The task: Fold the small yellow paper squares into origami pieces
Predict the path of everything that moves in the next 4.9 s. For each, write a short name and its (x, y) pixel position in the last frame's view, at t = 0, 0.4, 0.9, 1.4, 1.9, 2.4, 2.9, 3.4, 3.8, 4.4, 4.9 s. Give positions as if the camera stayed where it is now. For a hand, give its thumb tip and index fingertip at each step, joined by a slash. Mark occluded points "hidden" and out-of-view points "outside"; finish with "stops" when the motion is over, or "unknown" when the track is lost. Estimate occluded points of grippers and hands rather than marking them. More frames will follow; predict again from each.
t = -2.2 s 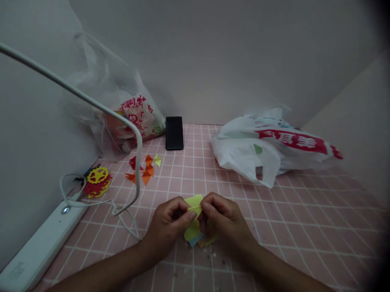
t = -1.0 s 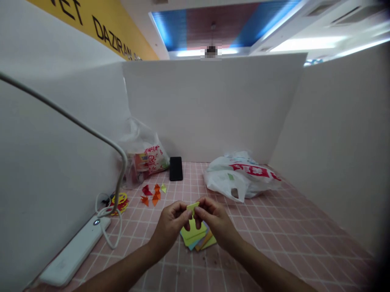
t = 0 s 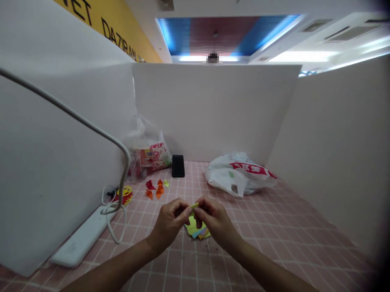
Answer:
small folded yellow paper: (194, 207) (192, 214) (194, 224) (193, 220) (194, 222) (194, 222) (194, 227) stops
left hand: (193, 208)/(192, 215) (189, 228)/(197, 224) (195, 219)/(191, 226) (192, 214)/(189, 223) (194, 218)/(190, 226) (195, 218)/(190, 226) (195, 221)/(190, 231) stops
right hand: (192, 209)/(197, 214) (196, 209)/(197, 225) (195, 218)/(201, 230) (194, 218)/(198, 225) (195, 220)/(200, 226) (195, 221)/(198, 227) (195, 223)/(199, 228) (195, 223)/(199, 228) (194, 223)/(199, 229) (193, 221)/(199, 231) (195, 223)/(202, 232)

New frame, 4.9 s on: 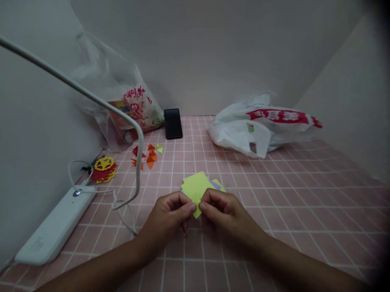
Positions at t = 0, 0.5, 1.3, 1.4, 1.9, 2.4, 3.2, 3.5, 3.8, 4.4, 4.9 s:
small folded yellow paper: (197, 208) (198, 211) (199, 214) (198, 208) (195, 204) (196, 204) (196, 202) (197, 197) (197, 199) (197, 202) (198, 207)
left hand: (199, 204)/(192, 213) (201, 210)/(194, 217) (204, 215)/(197, 222) (201, 209)/(194, 215) (193, 202)/(189, 211) (199, 206)/(192, 211) (195, 200)/(188, 211) (188, 191)/(187, 196) (192, 199)/(189, 197) (195, 203)/(189, 201) (198, 206)/(191, 210)
right hand: (198, 205)/(208, 215) (195, 206)/(204, 210) (199, 204)/(208, 219) (201, 198)/(206, 215) (196, 203)/(203, 212) (196, 202)/(204, 210) (196, 201)/(204, 209) (201, 193)/(205, 202) (198, 197)/(203, 204) (198, 198)/(204, 207) (199, 201)/(205, 207)

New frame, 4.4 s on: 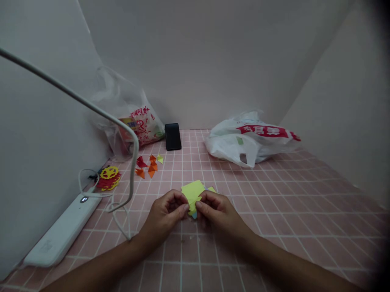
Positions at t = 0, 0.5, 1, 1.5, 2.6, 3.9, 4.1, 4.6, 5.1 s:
small folded yellow paper: (193, 206) (194, 211) (193, 212) (193, 214) (192, 218) (192, 224) (193, 221) (191, 218) (193, 215)
left hand: (191, 206)/(186, 205) (194, 209)/(187, 213) (194, 207)/(188, 211) (194, 207)/(190, 213) (195, 209)/(188, 215) (194, 213)/(189, 218) (194, 211)/(189, 216) (192, 207)/(187, 212) (194, 208)/(189, 213)
right hand: (194, 202)/(199, 211) (194, 204)/(200, 210) (192, 204)/(198, 212) (192, 207)/(198, 213) (192, 209)/(197, 217) (189, 213)/(196, 222) (190, 210)/(196, 219) (190, 210)/(197, 219) (193, 209)/(200, 218)

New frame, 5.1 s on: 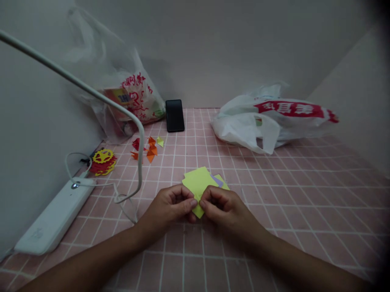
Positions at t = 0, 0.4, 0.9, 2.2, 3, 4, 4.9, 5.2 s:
right hand: (199, 202)/(207, 211) (199, 202)/(207, 211) (197, 200)/(203, 210) (193, 207)/(201, 217) (199, 196)/(206, 211) (200, 195)/(203, 210) (198, 199)/(207, 212) (202, 200)/(211, 213)

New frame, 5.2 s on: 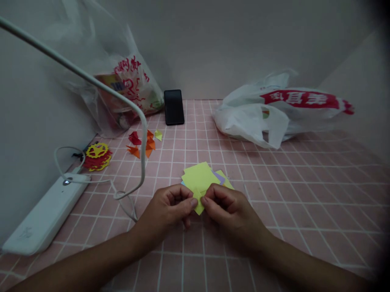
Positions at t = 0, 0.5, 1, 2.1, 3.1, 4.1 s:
left hand: (200, 200)/(194, 206) (205, 206)/(196, 210) (205, 214)/(196, 213) (199, 198)/(193, 203) (198, 197)/(190, 194) (197, 198)/(193, 205)
right hand: (202, 199)/(212, 212) (201, 197)/(207, 210) (200, 199)/(208, 210) (203, 191)/(207, 204) (205, 192)/(204, 206) (202, 200)/(206, 209)

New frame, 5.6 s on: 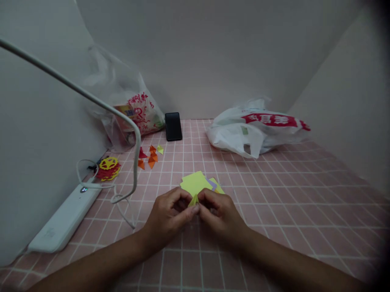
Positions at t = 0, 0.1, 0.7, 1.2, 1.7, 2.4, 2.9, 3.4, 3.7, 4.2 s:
small folded yellow paper: (194, 200) (195, 200) (192, 200) (190, 205) (192, 205) (192, 203) (199, 218) (199, 209) (197, 206) (191, 206)
left hand: (196, 206)/(193, 208) (195, 204)/(192, 206) (193, 201)/(192, 200) (188, 194)/(185, 201) (195, 201)/(190, 206) (195, 198)/(190, 204) (202, 215)/(193, 222) (201, 212)/(193, 223) (199, 205)/(192, 214) (193, 199)/(188, 209)
right hand: (196, 204)/(203, 213) (196, 204)/(202, 213) (192, 203)/(197, 207) (192, 205)/(198, 211) (194, 203)/(200, 210) (194, 203)/(197, 213) (194, 204)/(204, 216) (200, 197)/(205, 212) (197, 195)/(201, 207) (193, 206)/(199, 214)

